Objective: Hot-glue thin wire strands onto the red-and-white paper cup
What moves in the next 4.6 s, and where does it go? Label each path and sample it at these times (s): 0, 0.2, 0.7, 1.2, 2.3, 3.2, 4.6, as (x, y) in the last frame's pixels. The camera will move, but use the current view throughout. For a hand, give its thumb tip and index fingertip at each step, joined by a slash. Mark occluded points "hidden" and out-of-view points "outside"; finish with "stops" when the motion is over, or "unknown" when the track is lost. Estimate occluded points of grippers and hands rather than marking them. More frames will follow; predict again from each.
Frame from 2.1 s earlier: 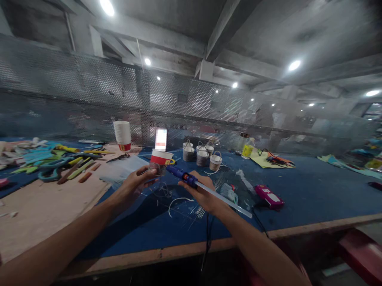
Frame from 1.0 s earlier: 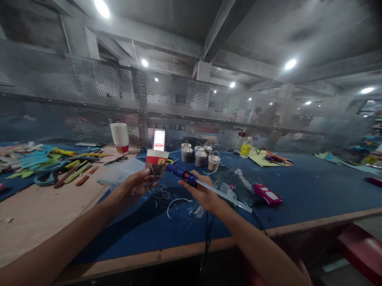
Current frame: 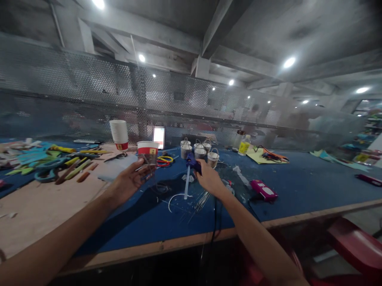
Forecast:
red-and-white paper cup: (147, 153) (151, 155) (156, 159) (158, 159) (161, 162) (164, 163) (164, 165)
blue hot glue gun: (192, 163) (197, 168) (196, 175) (203, 180) stops
thin dark wire strand: (159, 187) (160, 188) (159, 189) (159, 186) (168, 188) stops
left hand: (146, 160)/(151, 159) (148, 162)/(154, 161) (155, 167)/(157, 165) (158, 170)/(154, 165) (157, 170)/(162, 165) (157, 169)/(167, 167) (162, 172)/(167, 171)
right hand: (196, 171)/(196, 160) (201, 175)/(202, 166) (201, 179)/(202, 174) (155, 181)/(157, 173) (174, 165)/(174, 170) (174, 167)/(175, 171) (171, 168)/(174, 173)

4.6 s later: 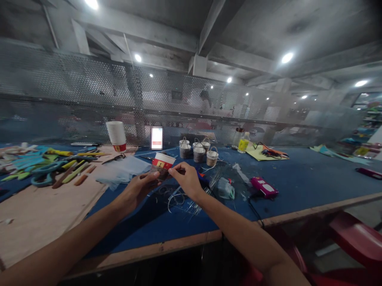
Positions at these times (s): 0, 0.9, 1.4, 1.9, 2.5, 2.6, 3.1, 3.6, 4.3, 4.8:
red-and-white paper cup: (162, 165) (158, 163) (162, 164) (164, 165) (161, 163) (160, 163) (154, 161) stops
blue hot glue gun: (203, 180) (203, 180) (203, 180) (203, 180) (203, 180) (203, 180) (203, 180) (195, 174) (187, 160) (184, 164)
thin dark wire strand: (167, 190) (165, 189) (166, 189) (166, 190) (165, 189) (165, 190) (162, 193) (155, 197) (158, 196) (158, 197)
left hand: (160, 172)/(165, 171) (155, 169)/(159, 168) (157, 169)/(166, 167) (161, 172)/(166, 172) (160, 172)/(163, 170) (159, 171)/(162, 169) (155, 170)/(154, 168) (153, 170)/(149, 169) (153, 169)/(156, 167) (154, 170)/(154, 167)
right hand: (169, 169)/(172, 173) (164, 174)/(166, 175) (171, 167)/(171, 172) (169, 169)/(170, 173) (165, 172)/(168, 173) (164, 175)/(166, 174) (161, 181)/(160, 181) (197, 180)/(203, 173) (190, 168)/(192, 158) (179, 173)/(178, 171)

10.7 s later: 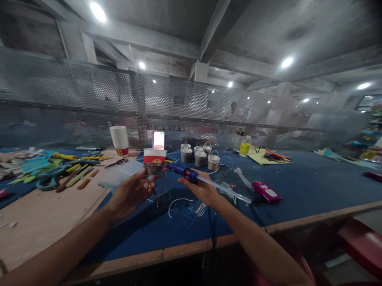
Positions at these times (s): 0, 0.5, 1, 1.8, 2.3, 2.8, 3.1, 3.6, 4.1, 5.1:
red-and-white paper cup: (155, 162) (149, 158) (154, 164) (152, 165) (157, 166) (159, 167) (160, 168) stops
blue hot glue gun: (184, 172) (190, 168) (184, 174) (178, 183) stops
left hand: (148, 170)/(153, 170) (144, 167)/(151, 166) (153, 174)/(155, 171) (156, 175)/(152, 169) (159, 175)/(156, 171) (158, 176)/(162, 169) (158, 176)/(163, 169) (159, 177)/(165, 170) (165, 181)/(166, 171) (162, 179)/(165, 173)
right hand: (181, 181)/(182, 183) (184, 174)/(188, 172) (187, 180)/(190, 174) (151, 183)/(155, 181) (169, 169)/(170, 172) (171, 168)/(171, 172) (171, 169)/(171, 173) stops

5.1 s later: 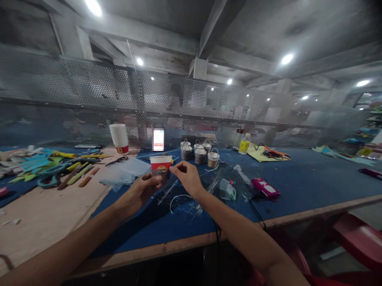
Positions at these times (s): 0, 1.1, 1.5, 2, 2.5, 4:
left hand: (163, 176)/(166, 170) (165, 177)/(164, 172) (163, 176)/(166, 171) (162, 176)/(167, 172) (161, 175)/(165, 169) (161, 174)/(154, 170)
right hand: (171, 167)/(174, 172) (170, 168)/(173, 174) (169, 167)/(173, 172) (171, 166)/(175, 172) (173, 164)/(172, 171) (158, 182)/(157, 184)

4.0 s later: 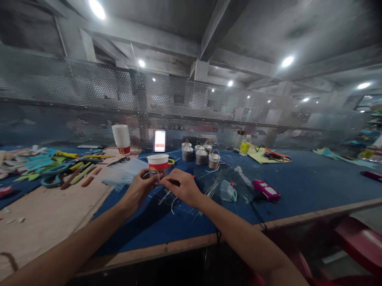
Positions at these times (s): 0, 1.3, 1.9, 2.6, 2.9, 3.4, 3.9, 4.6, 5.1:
red-and-white paper cup: (158, 166) (146, 160) (148, 161) (162, 167) (162, 166) (161, 167) (161, 166) (157, 163) (157, 163)
blue hot glue gun: hidden (192, 156) (195, 156) (184, 164) (184, 163) (203, 150) (193, 157) (177, 173) (176, 174)
thin dark wire strand: (164, 195) (150, 192) (162, 194) (157, 201) (157, 199) (158, 197) (157, 197) (159, 195) (160, 195)
left hand: (163, 175)/(156, 171) (151, 166)/(149, 168) (152, 167)/(152, 167) (159, 175)/(168, 166) (159, 172)/(168, 166) (160, 173)/(168, 170) (162, 173)/(165, 169) (160, 172)/(155, 167) (161, 173)/(154, 168)
right hand: (161, 182)/(160, 185) (195, 164)/(196, 154) (190, 163)/(189, 164) (176, 172)/(181, 177) (178, 172)/(181, 174) (194, 157)/(195, 155) (184, 162)/(184, 162) (172, 180)/(183, 181) (172, 181)/(182, 183)

